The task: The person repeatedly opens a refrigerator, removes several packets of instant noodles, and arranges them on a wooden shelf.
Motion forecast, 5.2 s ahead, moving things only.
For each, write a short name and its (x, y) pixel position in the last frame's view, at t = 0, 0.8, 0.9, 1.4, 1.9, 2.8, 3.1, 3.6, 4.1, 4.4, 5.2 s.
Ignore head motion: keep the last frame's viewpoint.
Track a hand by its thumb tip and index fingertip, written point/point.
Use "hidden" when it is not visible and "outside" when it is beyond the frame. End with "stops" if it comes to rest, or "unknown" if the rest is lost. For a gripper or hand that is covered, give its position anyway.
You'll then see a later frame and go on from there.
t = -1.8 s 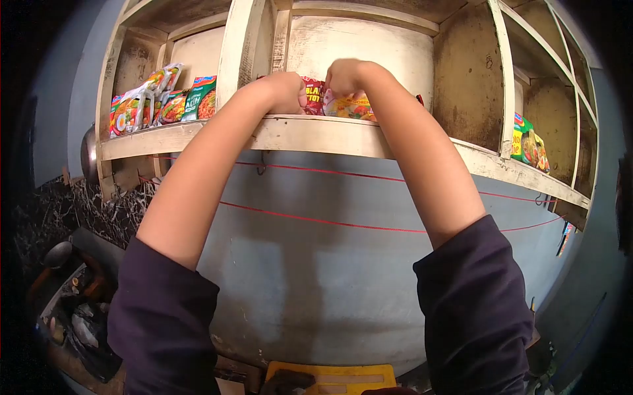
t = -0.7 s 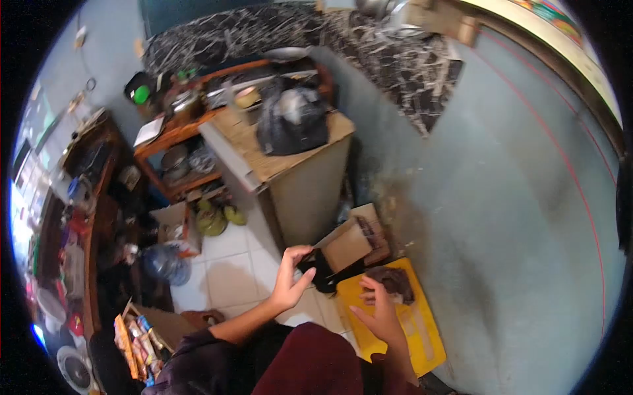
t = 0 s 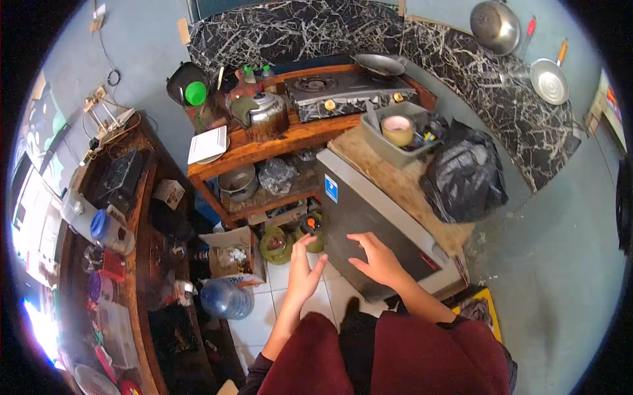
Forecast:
grey refrigerator door: (376, 229) (382, 234) (384, 236) (365, 297) (384, 343) (387, 320) (387, 320) (387, 320) (391, 330) (396, 339) (383, 211)
pale yellow Ayam Bawang noodle packet: hidden hidden hidden hidden hidden (397, 227) (399, 227) (376, 236) (319, 231) (319, 215) (317, 177)
bright yellow Kari Ayam noodle packet: hidden hidden hidden hidden hidden (413, 246) (411, 242) (396, 252) (384, 379) outside (314, 240)
left hand: (325, 257)/(315, 237) (334, 163)/(337, 154) (333, 162)/(335, 154) (281, 258)/(295, 264) (318, 254)/(331, 255) (390, 227)/(389, 231) (392, 227)/(393, 230) (367, 232)/(371, 232) (304, 214)/(313, 221) (296, 202)/(316, 205) (302, 160)/(316, 165)
right hand: (355, 259)/(353, 236) (340, 164)/(345, 162) (340, 165)/(345, 164) (311, 273)/(340, 272) (356, 344)/(379, 357) (412, 250)/(415, 250) (411, 248)/(411, 247) (388, 261)/(389, 260) outside outside (333, 257)/(330, 252)

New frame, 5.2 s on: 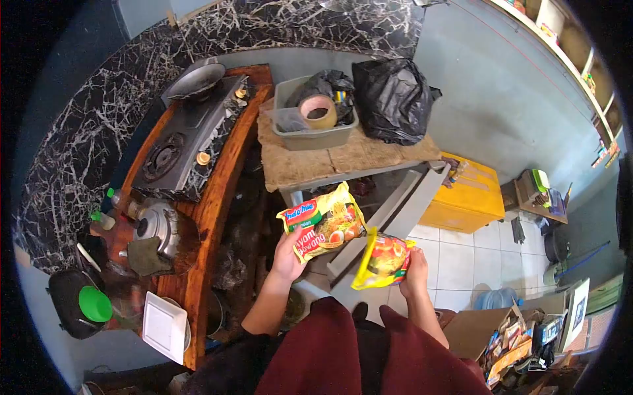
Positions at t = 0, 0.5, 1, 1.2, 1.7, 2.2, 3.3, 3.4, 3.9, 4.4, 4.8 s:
pale yellow Ayam Bawang noodle packet: (322, 223) (371, 209) (503, 138) (520, 110) (536, 107) (567, 137) (589, 105) (595, 103) (592, 83) (592, 86) (595, 94)
bright yellow Kari Ayam noodle packet: (384, 260) (424, 221) (529, 166) (534, 140) (543, 124) (573, 152) (596, 131) (599, 125) (596, 101) (595, 103) (602, 104)
left hand: (297, 228)/(309, 216) (351, 204)/(357, 194) (495, 130)/(498, 132) (512, 102)/(514, 101) (529, 102)/(530, 101) (573, 148)/(566, 133) (588, 104)/(586, 95) (594, 102)/(592, 93) unknown
right hand: (415, 248)/(407, 248) (440, 208)/(423, 209) (545, 173)/(536, 162) (547, 145)/(544, 138) (552, 124)/(552, 121) (578, 147)/(579, 133) (603, 132)/(601, 124) (606, 127)/(603, 119) unknown

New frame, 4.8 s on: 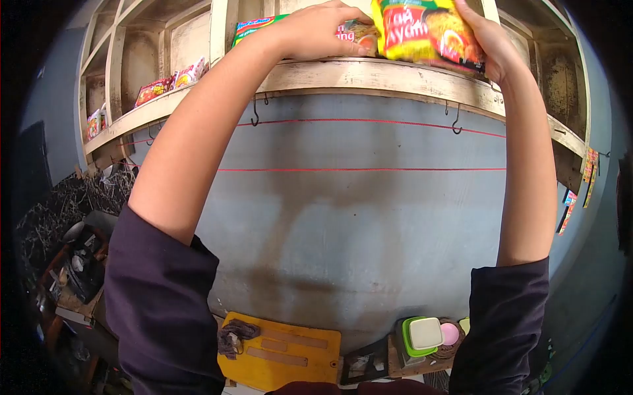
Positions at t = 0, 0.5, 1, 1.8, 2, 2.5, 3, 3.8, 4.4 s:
pale yellow Ayam Bawang noodle packet: (354, 38) (395, 42) (390, 36) (388, 37) (385, 47) hidden hidden hidden hidden
bright yellow Kari Ayam noodle packet: (427, 30) (430, 35) (424, 56) (428, 57) (428, 57) hidden hidden hidden hidden
left hand: (364, 50)/(367, 21) (390, 50)/(403, 25) (388, 53)/(391, 29) (374, 56)/(376, 36) (357, 173)/(356, 148) outside/(193, 390) (100, 382)/(95, 377) (63, 330)/(61, 327) (60, 312)/(60, 307)
right hand: outside/(435, 9) (425, 17)/(439, 3) (426, 50)/(426, 40) (446, 47)/(440, 36) (437, 155)/(437, 125) (267, 392)/(256, 382) outside/(126, 392) (67, 333)/(64, 326) (61, 312)/(61, 308)

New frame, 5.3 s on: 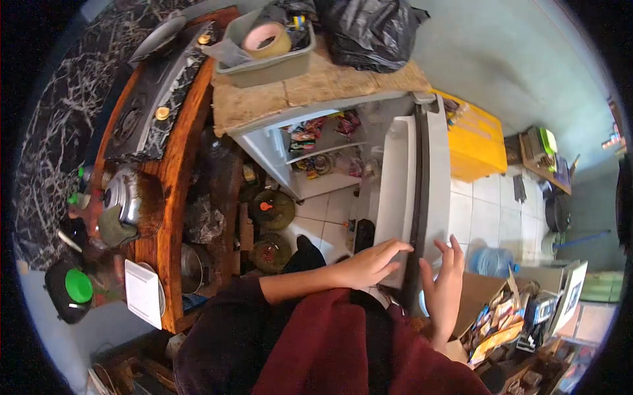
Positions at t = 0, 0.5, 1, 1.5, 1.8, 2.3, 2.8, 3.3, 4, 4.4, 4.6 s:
grey refrigerator door: (415, 197) (441, 198) (432, 207) (432, 207) (432, 207) (432, 207) (432, 207) (434, 183) (335, 133) stops
black and orange noodle packet: (303, 141) (303, 141) (303, 141) (301, 141) (302, 142) (306, 146) (326, 164) (298, 196) (282, 172) (160, 185) (146, 193)
purple noodle packet: (347, 122) (347, 122) (347, 122) (347, 122) (350, 124) (350, 132) (362, 143) (488, 247) (358, 232) (197, 231) (184, 157)
left hand: (397, 265)/(407, 249) (331, 220)/(333, 205) (299, 160)/(297, 157) (294, 145)/(289, 147) (292, 143)/(289, 147) (295, 147)/(293, 147) (309, 163)/(304, 163) (284, 190)/(302, 181) (273, 164)/(305, 158) (155, 190)/(180, 167) (143, 192)/(166, 166)
right hand: (424, 262)/(439, 242) (447, 206)/(477, 198) (347, 166)/(347, 162) (348, 133)/(345, 134) (350, 131)/(350, 131) (355, 131)/(354, 129) (355, 151)/(356, 150) (514, 222)/(512, 219) (368, 230)/(374, 236) (242, 218)/(252, 220) (258, 151)/(270, 154)

